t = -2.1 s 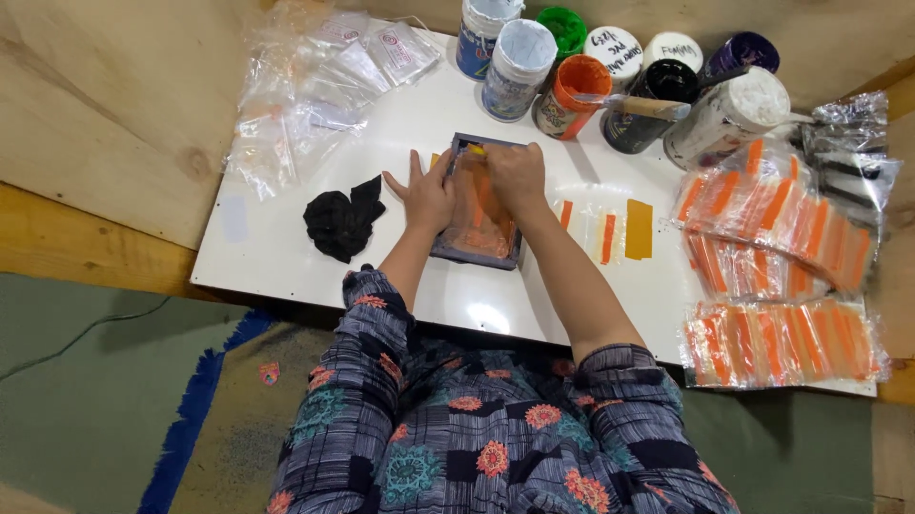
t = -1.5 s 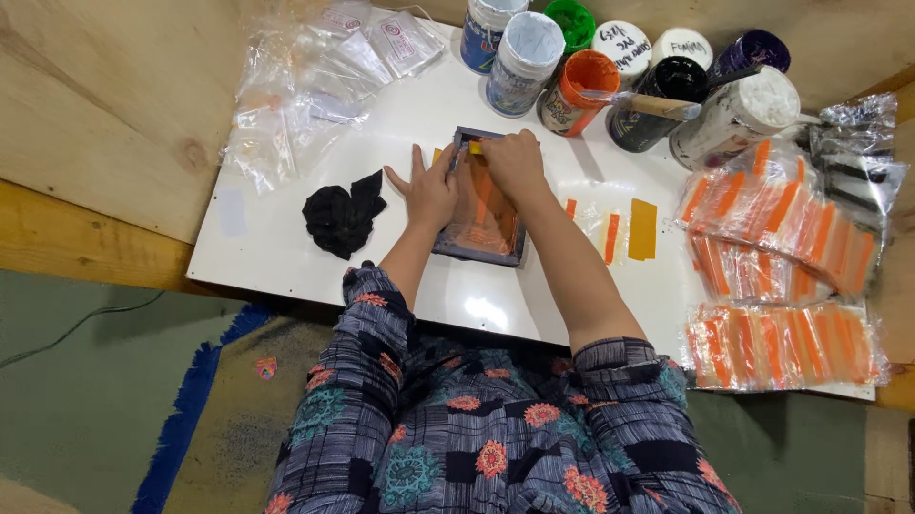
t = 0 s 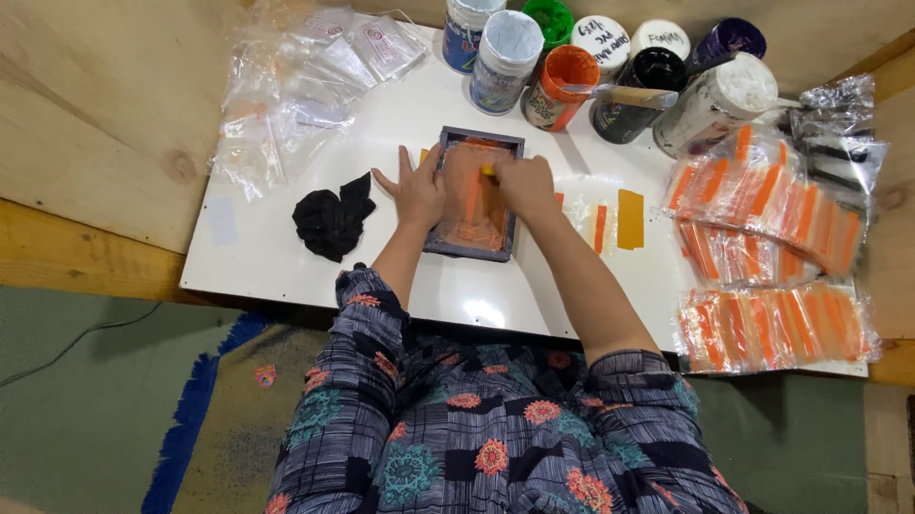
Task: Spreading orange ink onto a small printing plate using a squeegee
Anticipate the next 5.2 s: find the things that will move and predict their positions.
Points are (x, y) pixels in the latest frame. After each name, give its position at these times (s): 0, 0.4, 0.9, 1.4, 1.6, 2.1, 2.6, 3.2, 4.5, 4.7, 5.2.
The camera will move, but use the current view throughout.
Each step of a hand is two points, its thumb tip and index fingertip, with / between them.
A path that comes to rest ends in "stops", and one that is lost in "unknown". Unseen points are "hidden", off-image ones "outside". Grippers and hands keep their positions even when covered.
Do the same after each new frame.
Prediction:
small yellow squeegee: (489, 170) (472, 227) (471, 230) (473, 226) (487, 184) (475, 163) (460, 229) (481, 198) (459, 232) stops
left hand: (437, 175)/(438, 147) (437, 176)/(440, 146) (441, 201)/(440, 179) (429, 211)/(439, 189) stops
right hand: (506, 174)/(503, 180) (493, 233)/(491, 236) (490, 233)/(491, 245) (491, 234)/(490, 237) (493, 192)/(498, 187) (481, 173)/(475, 167) (469, 243)/(468, 230) (492, 203)/(488, 198) (469, 232)/(463, 227) stops

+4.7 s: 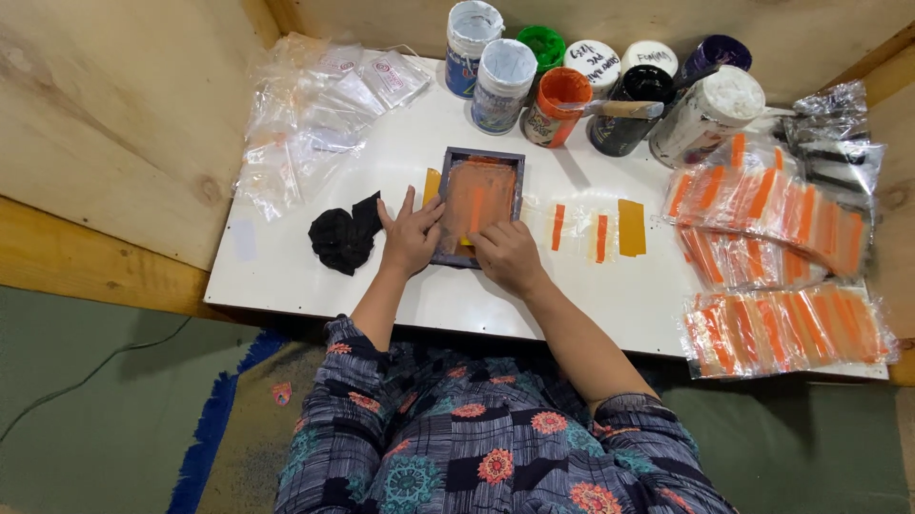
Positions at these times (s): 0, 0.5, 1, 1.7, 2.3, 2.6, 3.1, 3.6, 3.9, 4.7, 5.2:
small yellow squeegee: (466, 241) (467, 240) (466, 242) (482, 237) (497, 231) (477, 244) (474, 250) (473, 250) (473, 251) (485, 257) (485, 257)
left hand: (436, 225)/(446, 205) (436, 226)/(446, 206) (435, 225)/(445, 205) (435, 225)/(445, 206) (435, 226)/(445, 206) (436, 227)/(445, 207) (436, 227)/(445, 206) (435, 226)/(444, 206) (436, 226)/(445, 206) (423, 209)/(420, 198) (451, 216)/(432, 200)
right hand: (477, 240)/(470, 237) (477, 240)/(468, 237) (476, 241)/(472, 242) (483, 240)/(479, 234) (497, 228)/(491, 224) (481, 242)/(474, 238) (478, 245)/(473, 241) (478, 241)/(473, 236) (476, 242)/(473, 237) (554, 217)/(551, 209) (556, 223)/(541, 225)

